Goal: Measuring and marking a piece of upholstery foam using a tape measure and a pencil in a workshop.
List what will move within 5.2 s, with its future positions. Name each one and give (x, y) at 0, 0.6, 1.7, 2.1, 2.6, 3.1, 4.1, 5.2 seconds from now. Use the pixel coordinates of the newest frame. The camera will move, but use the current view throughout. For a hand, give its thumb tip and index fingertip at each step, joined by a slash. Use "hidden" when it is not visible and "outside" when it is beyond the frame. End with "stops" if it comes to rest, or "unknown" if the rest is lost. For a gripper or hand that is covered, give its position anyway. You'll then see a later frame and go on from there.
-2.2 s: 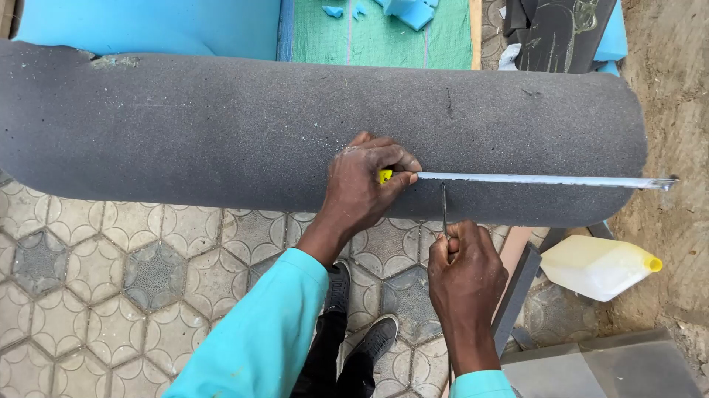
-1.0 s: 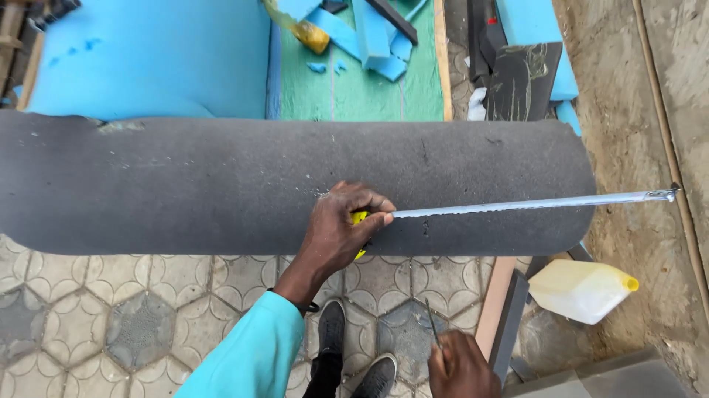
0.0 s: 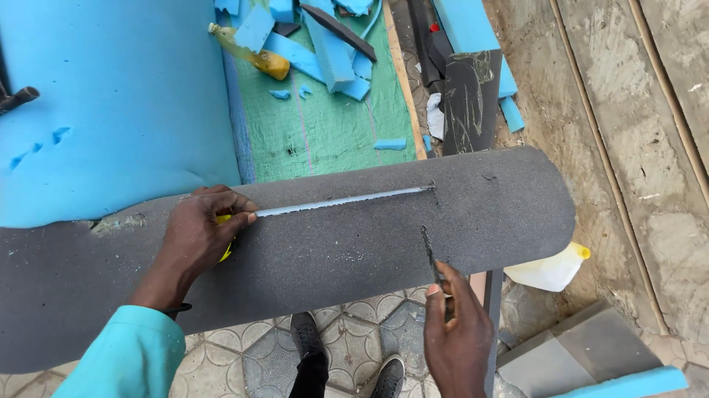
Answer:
yellow tape measure: (224, 223) (232, 219) (236, 219) (236, 219) (225, 219) (225, 220) (241, 303) (249, 293)
thin dark metal blade: (436, 274) (456, 278) (304, 279) (300, 281) (303, 270) (299, 274) outside (319, 377)
left hand: (250, 217)/(252, 211) (256, 218)/(256, 211) (255, 217)/(257, 217) (254, 217)/(257, 217) (251, 211)/(251, 207) (250, 211)/(253, 208) (270, 291)/(270, 288) (271, 287)/(272, 287)
right hand: (435, 294)/(439, 266) (447, 285)/(441, 238) (282, 256)/(284, 230) (279, 258)/(280, 231) (280, 242)/(282, 220) (285, 259)/(284, 232) outside/(369, 371) (309, 360)/(306, 331)

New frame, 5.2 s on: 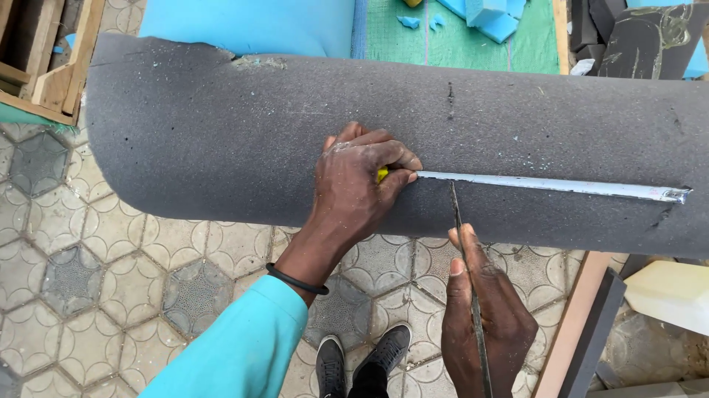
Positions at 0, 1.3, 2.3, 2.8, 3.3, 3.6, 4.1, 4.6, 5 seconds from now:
yellow tape measure: (383, 175) (376, 169) (334, 211) (206, 156) (181, 174) (176, 174) (191, 177) (209, 175) (215, 176)
thin dark metal blade: (472, 290) (463, 289) (406, 366) (443, 363) (503, 359) (481, 188) (473, 170) (477, 171) (484, 173)
left hand: (411, 174)/(414, 173) (412, 169)/(410, 166) (364, 212)/(364, 208) (244, 151)/(248, 150) (214, 166)/(216, 169) (217, 168)/(218, 168) (223, 169)/(222, 167) (234, 170)/(225, 168) (233, 167)/(225, 170)
right hand: (460, 265)/(465, 227) (452, 255)/(462, 225) (404, 358)/(401, 379) unknown

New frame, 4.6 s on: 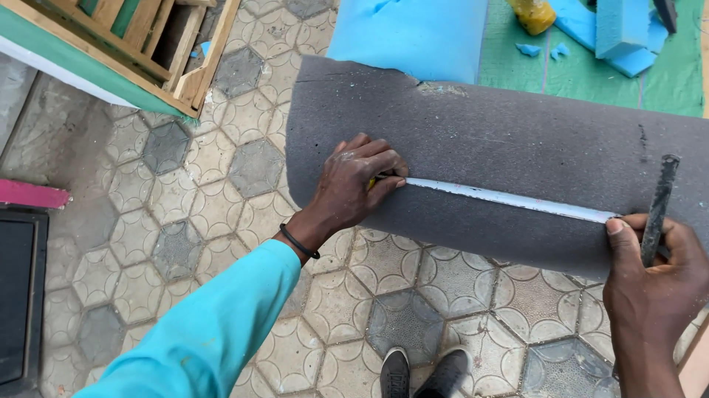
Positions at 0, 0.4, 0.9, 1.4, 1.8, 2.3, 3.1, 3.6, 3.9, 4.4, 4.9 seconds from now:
yellow tape measure: (374, 181) (376, 182) (386, 178) (388, 177) (386, 177) (384, 178) (368, 165) (371, 168) (376, 167) (380, 132) (403, 100)
thin dark metal blade: (658, 212) (661, 215) (487, 269) (428, 240) (419, 229) (417, 229) (420, 236) (427, 225) (436, 284) (589, 370) outside
left hand: (408, 180)/(398, 177) (408, 178)/(399, 179) (410, 177)/(402, 180) (406, 177)/(400, 177) (403, 176)/(399, 177) (404, 176)/(396, 178) (397, 165)/(393, 164) (400, 167)/(395, 166) (403, 164)/(398, 170) (403, 112)/(405, 117) (424, 99)/(425, 104)
right hand: (617, 219)/(627, 225) (622, 223)/(633, 228) (472, 288)/(473, 265) (421, 261)/(423, 267) (417, 241)/(415, 248) (413, 240)/(412, 244) (421, 249)/(418, 256) (424, 234)/(423, 242) (429, 299)/(434, 299) outside/(590, 391) outside

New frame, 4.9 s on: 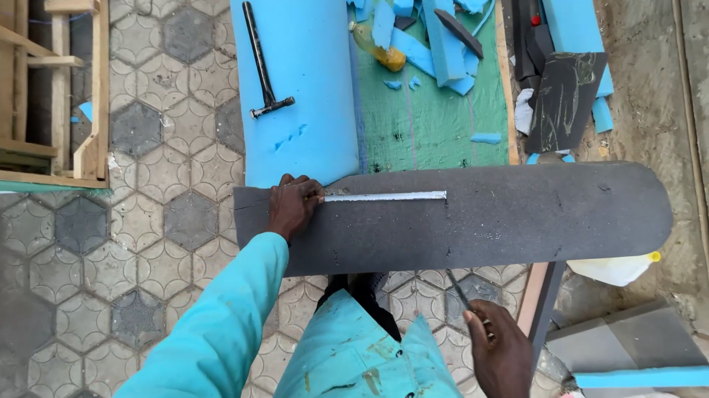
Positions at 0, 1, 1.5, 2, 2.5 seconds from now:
yellow tape measure: (306, 200) (316, 201) (304, 217) stops
thin dark metal blade: (465, 302) (336, 218) (336, 215) (340, 203) (336, 204)
left hand: (319, 197)/(321, 198) (332, 185)/(321, 191) (327, 191)/(320, 194) (321, 186)/(319, 188) (319, 186)/(319, 188)
right hand: (470, 312)/(469, 307) (340, 230)/(338, 211) (341, 229)/(337, 211) (345, 210)/(340, 195) (342, 214)/(337, 200)

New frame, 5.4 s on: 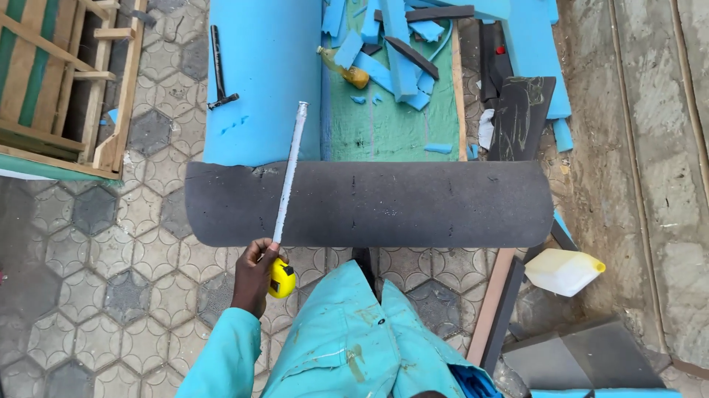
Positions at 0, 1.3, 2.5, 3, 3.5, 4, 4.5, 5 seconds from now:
yellow tape measure: (281, 279) (378, 191) (395, 191) (395, 182) (397, 183) (400, 186) (401, 190) (406, 190)
thin dark metal blade: hidden hidden (560, 170) (515, 177) (519, 169) (545, 137) (531, 143) (492, 152)
left hand: (275, 243)/(275, 246) (385, 159)/(382, 161) (410, 184)/(409, 186) (412, 180)/(408, 182) (413, 182)/(411, 184) (416, 184)/(416, 185) stops

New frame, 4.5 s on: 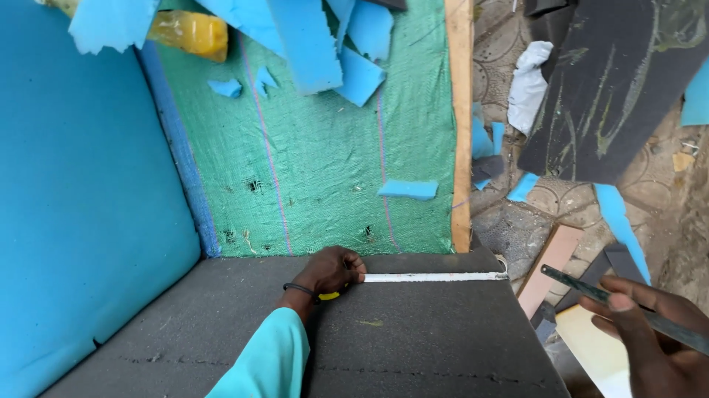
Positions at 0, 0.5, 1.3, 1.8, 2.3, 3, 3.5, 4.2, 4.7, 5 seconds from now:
yellow tape measure: (329, 294) (339, 289) (344, 292) (344, 292) (344, 292) (345, 295) (340, 292) (348, 295) stops
thin dark metal blade: (626, 310) (505, 327) (532, 303) (570, 335) (594, 357) (595, 365) (542, 346) (427, 307) (433, 302) (421, 305)
right hand: (605, 286)/(608, 271) (477, 304)/(468, 289) (514, 273)/(518, 276) unknown

